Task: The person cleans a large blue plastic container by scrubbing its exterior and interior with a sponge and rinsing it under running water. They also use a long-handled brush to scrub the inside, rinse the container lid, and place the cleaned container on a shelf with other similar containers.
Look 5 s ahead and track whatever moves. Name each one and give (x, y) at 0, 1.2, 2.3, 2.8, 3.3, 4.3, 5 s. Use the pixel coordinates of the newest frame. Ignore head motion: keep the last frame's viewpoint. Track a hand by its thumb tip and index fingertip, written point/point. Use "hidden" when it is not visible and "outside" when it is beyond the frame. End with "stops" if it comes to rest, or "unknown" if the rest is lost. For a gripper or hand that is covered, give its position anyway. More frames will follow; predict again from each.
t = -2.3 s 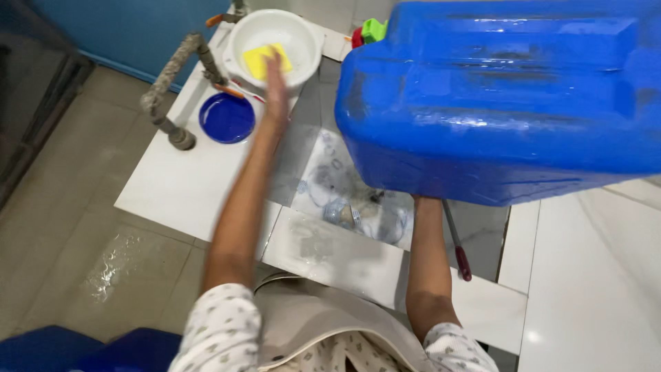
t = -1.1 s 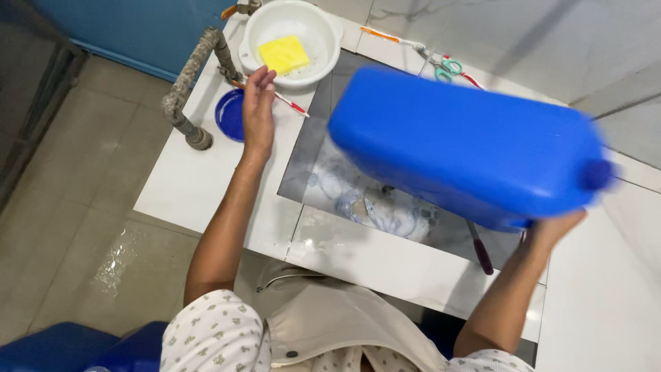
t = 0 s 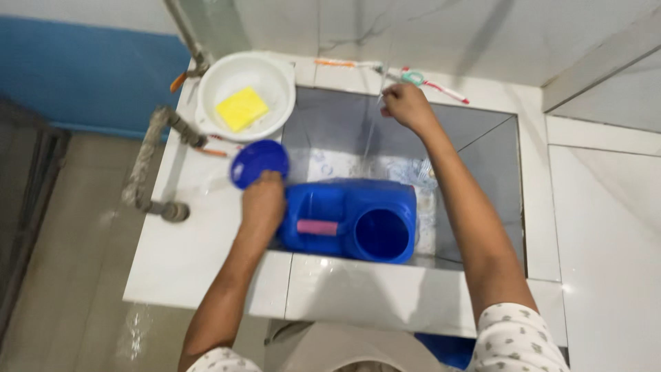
bright blue jerrycan with pink handle: (349, 220) (349, 220) (349, 220) (349, 220) (347, 220) (403, 206) (403, 197)
large indigo screw lid: (259, 164) (376, 122) (380, 121) (377, 73) (371, 98) (388, 85) (396, 69)
left hand: (276, 194)/(276, 184) (375, 103)/(372, 109) (375, 92)/(375, 103) (368, 107)/(376, 100) (333, 240)/(323, 220) (391, 209)/(389, 202) (390, 200)/(387, 193)
right hand: (387, 97)/(381, 98) (383, 79)/(377, 89) (382, 69)/(376, 77) (390, 107)/(381, 94) (376, 132)/(363, 122) (382, 123)/(370, 112) (386, 119)/(371, 104)

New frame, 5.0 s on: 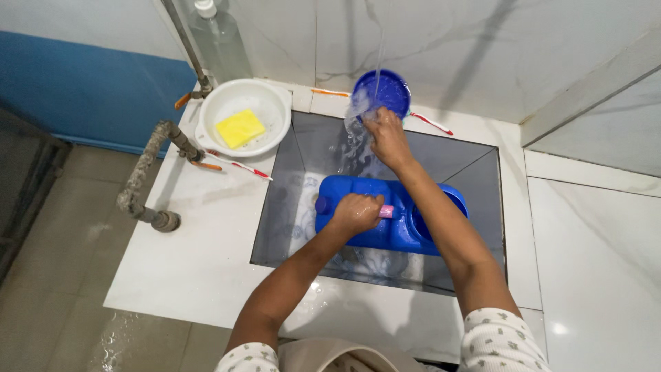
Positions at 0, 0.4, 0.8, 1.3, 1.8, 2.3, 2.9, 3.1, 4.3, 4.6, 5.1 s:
bright blue jerrycan with pink handle: (390, 216) (390, 211) (386, 197) (387, 202) (396, 205) (388, 200) (363, 209) (346, 202) (333, 209) (302, 184) (213, 208)
large indigo screw lid: (381, 96) (376, 93) (335, 138) (435, 164) (445, 182) (432, 172) (383, 161) (325, 150) (340, 165) (246, 137) (14, 195)
left hand: (377, 217)/(375, 210) (377, 207)/(375, 198) (385, 174)/(384, 148) (381, 188)/(377, 181) (392, 192)/(391, 187) (385, 190)/(380, 186) (367, 205)/(349, 199) (326, 188)/(315, 188) (303, 210)/(296, 202) (223, 213)/(212, 211) (39, 282)/(38, 275)
right hand: (373, 141)/(359, 127) (367, 136)/(357, 126) (351, 149)/(343, 130) (455, 141)/(449, 138) (417, 191)/(423, 163) (440, 156)/(457, 164) (370, 101)/(364, 106) (367, 108)/(366, 118) (349, 102)/(348, 110) (345, 105)/(346, 112) (335, 113)/(320, 101)

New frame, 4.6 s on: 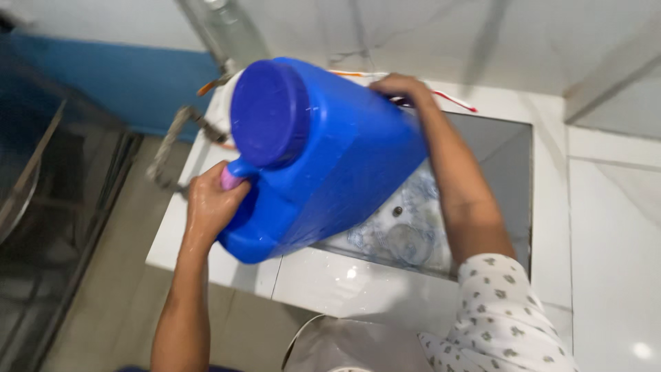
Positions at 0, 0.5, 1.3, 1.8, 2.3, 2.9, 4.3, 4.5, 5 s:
bright blue jerrycan with pink handle: (320, 160) (235, 178) outside (38, 345) (16, 350) (10, 368) hidden hidden hidden
large indigo screw lid: (268, 114) (87, 154) outside outside outside outside hidden hidden hidden
faded blue jerrycan with pink handle: hidden outside outside outside outside outside (257, 306) (398, 223) (450, 222)
large blue screw lid: hidden outside outside outside outside outside (263, 316) (444, 179) (502, 238)
small blue spout cap: hidden outside outside outside hidden hidden hidden hidden (397, 218)
large clear plastic seal band: hidden outside outside outside outside outside (267, 345) (421, 221) (484, 232)
left hand: (246, 181)/(238, 180) (103, 226)/(102, 220) outside (30, 356)/(22, 356) outside outside (196, 227)/(176, 198) (346, 203)/(340, 170) (460, 234)/(454, 226)
right hand: (373, 90)/(376, 97) (358, 94)/(345, 84) (63, 274)/(52, 281) (65, 362)/(52, 350) (37, 359)/(25, 351) outside/(33, 360) (457, 161)/(449, 153) (506, 165)/(494, 164) (465, 130)/(465, 124)

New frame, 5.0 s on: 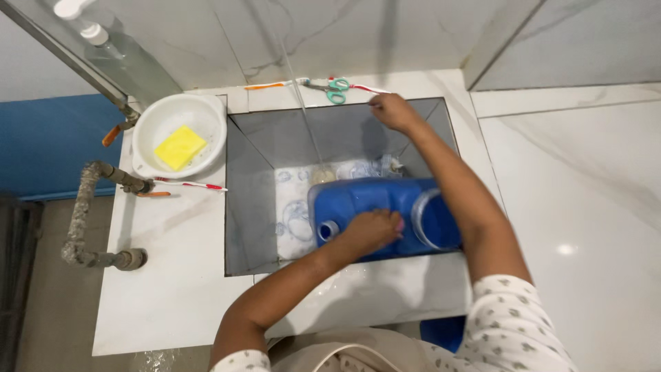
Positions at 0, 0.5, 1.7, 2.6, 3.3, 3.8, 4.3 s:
large blue screw lid: (439, 219) (459, 227) (443, 229) stops
small blue spout cap: (327, 230) (346, 244) (340, 231) (240, 226) (209, 234) (219, 237) (214, 237)
scissors with mint green handles: (332, 89) (338, 103) (376, 190) (276, 254) (243, 254) (241, 224) (247, 222)
small clear plastic seal: (327, 230) hidden (346, 226) (258, 208) (224, 220) (245, 219) (244, 222)
large clear plastic seal band: (419, 219) (451, 206) (417, 232) stops
left hand: (397, 228)/(389, 221) (359, 252)/(349, 242) (352, 234)/(343, 217) (265, 216)/(261, 203) (235, 225)/(232, 217) (251, 231)/(248, 221) (251, 230)/(243, 219)
right hand: (373, 110)/(372, 104) (350, 109)/(351, 103) (376, 196)/(387, 192) (285, 245)/(280, 269) (249, 241)/(247, 253) (249, 233)/(253, 218) (256, 226)/(259, 216)

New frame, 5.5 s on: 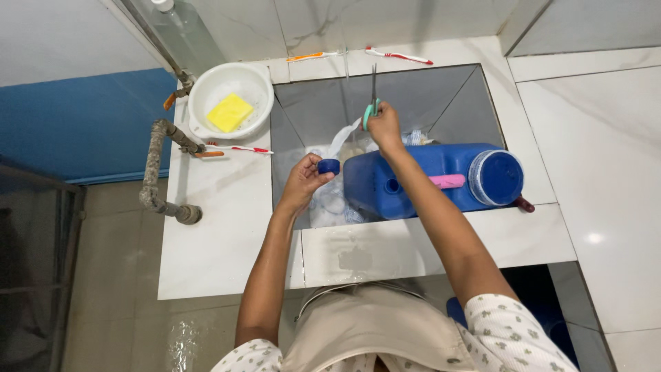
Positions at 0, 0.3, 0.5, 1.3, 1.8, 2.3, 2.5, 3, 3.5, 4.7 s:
faded blue jerrycan with pink handle: (429, 182) (429, 182) (429, 182) (356, 180) (350, 178) (349, 197) stops
large blue screw lid: (498, 178) (498, 178) (498, 178) (377, 181) (367, 180) (362, 182) (358, 183) (337, 174) (318, 154) (320, 156)
small blue spout cap: (328, 166) (324, 160) (291, 166) (252, 177) stops
scissors with mint green handles: (372, 103) (385, 91) (426, 106) (397, 179) (348, 152) (332, 144) (336, 144) (349, 128) (348, 170) (336, 126)
small clear plastic seal: (344, 137) (359, 126) (362, 136) hidden hidden hidden hidden hidden hidden hidden
large clear plastic seal band: (476, 178) (476, 178) (476, 178) (379, 158) (386, 193) (384, 189) (380, 191) (345, 200) (319, 131) (316, 143)
left hand: (332, 172)/(327, 164) (315, 153)/(312, 143) (289, 155)/(288, 157) (364, 160)/(363, 151) (361, 195)/(340, 177) (359, 201)/(351, 191) (346, 190)/(336, 193) (325, 160)/(321, 152) (313, 153)/(301, 136) (324, 154)/(313, 136)
right hand: (364, 115)/(367, 111) (381, 101)/(386, 98) (424, 110)/(427, 107) (382, 175)/(394, 159) (341, 154)/(341, 149) (332, 154)/(340, 146) (326, 153)/(329, 148) (340, 128)/(339, 130) (356, 161)/(345, 195) (343, 130)/(345, 119)

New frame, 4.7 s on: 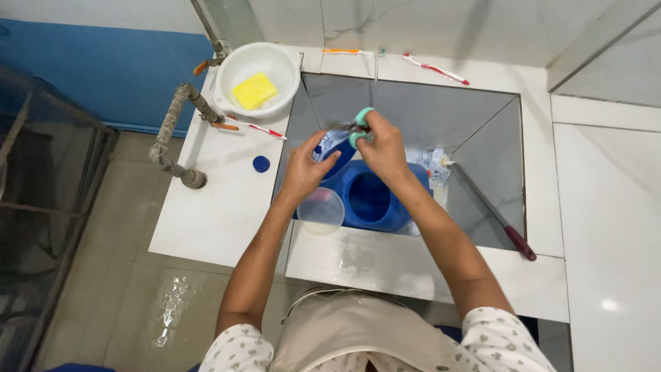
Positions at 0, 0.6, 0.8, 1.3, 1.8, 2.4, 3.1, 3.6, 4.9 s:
large blue screw lid: (334, 153) (258, 101) (266, 102) (265, 109) (267, 120) (268, 131) (199, 171) (226, 175) (216, 171)
small blue spout cap: (261, 163) (261, 163) (261, 163) (261, 163) (261, 163) (261, 163) (261, 163) (261, 163) (270, 124)
scissors with mint green handles: (355, 127) (467, 102) (454, 94) (340, 135) (318, 171) (319, 181) (322, 112) (348, 84) (321, 62)
yellow sponge: (254, 92) (254, 92) (254, 92) (254, 92) (254, 92) (254, 92) (254, 92) (254, 92) (253, 115)
large clear plastic seal band: (330, 139) (427, 132) (435, 153) hidden hidden hidden hidden hidden hidden
left hand: (338, 152)/(331, 132) (250, 116)/(241, 100) (256, 116)/(251, 99) (264, 126)/(266, 107) (262, 145)/(275, 118) (256, 152)/(270, 123) (218, 192)/(204, 171) (278, 189)/(259, 162) (268, 125)/(277, 121)
right hand: (362, 132)/(365, 121) (461, 110)/(468, 112) (443, 105)/(447, 110) (331, 137)/(330, 126) (313, 163)/(313, 158) (318, 167)/(320, 162) (324, 123)/(324, 119) (348, 91)/(351, 86) (273, 141)/(268, 110)

